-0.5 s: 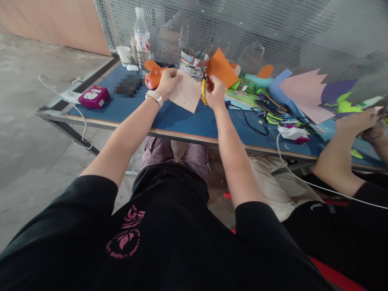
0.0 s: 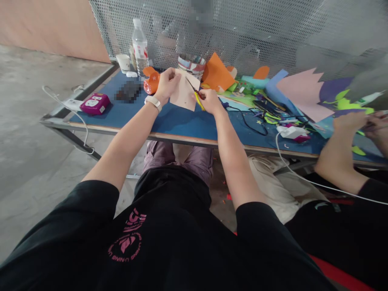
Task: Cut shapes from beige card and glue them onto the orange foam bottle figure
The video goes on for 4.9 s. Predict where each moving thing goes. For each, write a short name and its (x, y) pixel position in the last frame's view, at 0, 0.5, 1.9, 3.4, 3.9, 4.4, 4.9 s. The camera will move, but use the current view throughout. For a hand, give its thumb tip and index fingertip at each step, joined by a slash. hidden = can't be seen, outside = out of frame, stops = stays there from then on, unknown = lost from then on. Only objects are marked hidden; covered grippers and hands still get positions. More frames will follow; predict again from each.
left hand: (189, 70)/(178, 78) (189, 74)/(179, 80) (194, 66)/(177, 83) (196, 63)/(180, 77) (193, 65)/(177, 80) (194, 67)/(177, 79) (189, 70)/(179, 80)
right hand: (184, 94)/(201, 96) (183, 96)/(200, 98) (179, 87)/(191, 99) (177, 89)/(195, 97) (177, 90)/(193, 97) (180, 88)/(194, 99) (178, 88)/(192, 96)

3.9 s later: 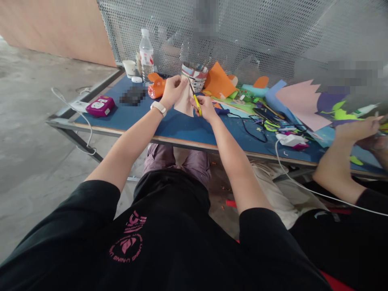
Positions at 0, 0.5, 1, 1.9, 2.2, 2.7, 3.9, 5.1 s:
beige card sheet: (184, 97) (185, 97) (186, 96) (183, 103) (183, 105) (183, 106) (183, 105) (185, 93)
left hand: (197, 73)/(180, 86) (198, 75)/(181, 85) (192, 77)/(182, 86) (188, 83)/(181, 91) (187, 85)/(180, 91) (190, 87)/(180, 90) (192, 82)/(182, 90) (185, 75)/(177, 81)
right hand: (180, 95)/(195, 103) (184, 94)/(196, 105) (182, 94)/(195, 102) (188, 96)/(198, 107) (187, 96)/(198, 107) (187, 95)/(197, 107) (189, 95)/(198, 108) (193, 95)/(198, 107)

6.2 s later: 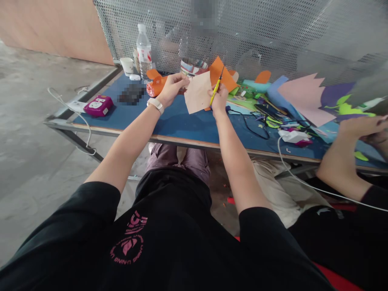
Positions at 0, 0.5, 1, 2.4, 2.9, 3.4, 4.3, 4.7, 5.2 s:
beige card sheet: (198, 92) (196, 97) (194, 85) (188, 92) (191, 97) (191, 99) stops
yellow-handled scissors: (211, 84) (211, 83) (196, 94) stops
left hand: (190, 81)/(185, 84) (203, 68)/(188, 84) (186, 78)/(184, 79) (197, 81)/(187, 85) (191, 83)/(187, 85) (197, 78)/(186, 85) (198, 79)/(187, 86) (191, 82)/(187, 86) (197, 75)/(186, 86)

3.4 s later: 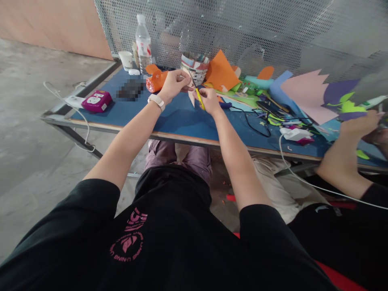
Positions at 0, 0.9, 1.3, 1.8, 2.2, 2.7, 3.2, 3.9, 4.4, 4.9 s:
left hand: (198, 73)/(187, 81) (199, 74)/(188, 81) (192, 77)/(188, 81) (198, 70)/(187, 81) (197, 73)/(188, 80) (191, 75)/(187, 80) (192, 70)/(183, 74) (195, 69)/(185, 77) (193, 69)/(186, 78) (190, 74)/(186, 78)
right hand: (183, 90)/(201, 96) (181, 89)/(198, 96) (181, 89)/(199, 96) (181, 89)/(197, 96) (182, 88)/(198, 97) (183, 85)/(196, 97) (183, 85)/(193, 95) stops

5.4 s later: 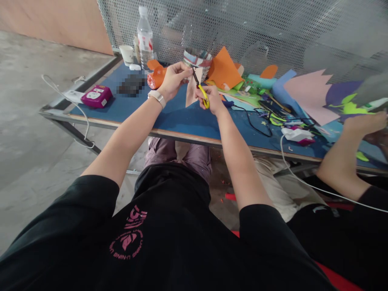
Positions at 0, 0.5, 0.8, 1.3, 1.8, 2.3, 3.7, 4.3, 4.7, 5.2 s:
beige card sheet: (192, 88) (191, 88) (192, 89) (192, 89) (193, 91) (191, 84) (198, 58) stops
yellow-handled scissors: (200, 86) (200, 87) (200, 87) (201, 88) (201, 88) (209, 81) (225, 56) (201, 78) (191, 93) (188, 93)
small beige card cutout: hidden hidden hidden hidden hidden (186, 62) hidden hidden hidden (185, 86)
left hand: (192, 69)/(185, 74) (194, 69)/(185, 74) (195, 67)/(185, 74) (197, 67)/(184, 75) (198, 69)/(186, 75) (192, 59)/(186, 64) (191, 98)/(193, 96) (192, 98)/(193, 97) (188, 95)/(187, 92) (188, 92)/(184, 83)
right hand: (190, 82)/(197, 94) (186, 82)/(196, 93) (190, 82)/(197, 94) (190, 82)/(196, 94) (191, 86)/(198, 95) (196, 76)/(202, 87) (210, 44)/(212, 60) (189, 81)/(200, 82) (187, 91)/(193, 85) (177, 91)/(188, 89)

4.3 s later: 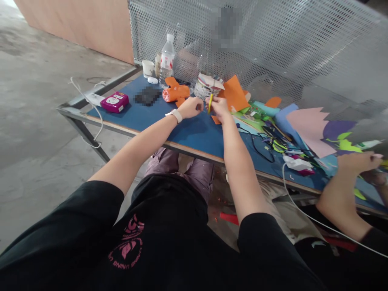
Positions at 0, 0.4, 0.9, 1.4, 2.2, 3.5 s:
yellow-handled scissors: (212, 97) (200, 109) (198, 109) (198, 109) (198, 109) hidden
orange foam bottle figure: (176, 93) (176, 93) (176, 93) (176, 93) (176, 93) (189, 108)
left hand: (201, 114)/(202, 113) (198, 111)/(198, 108) (198, 108)/(196, 99) (202, 104)/(197, 99) (201, 103)/(198, 102) (197, 97)/(194, 98)
right hand: (200, 98)/(210, 101) (197, 106)/(203, 101) (188, 106)/(198, 105) (191, 103)/(200, 105) (192, 102)/(196, 106) (189, 100)/(194, 104)

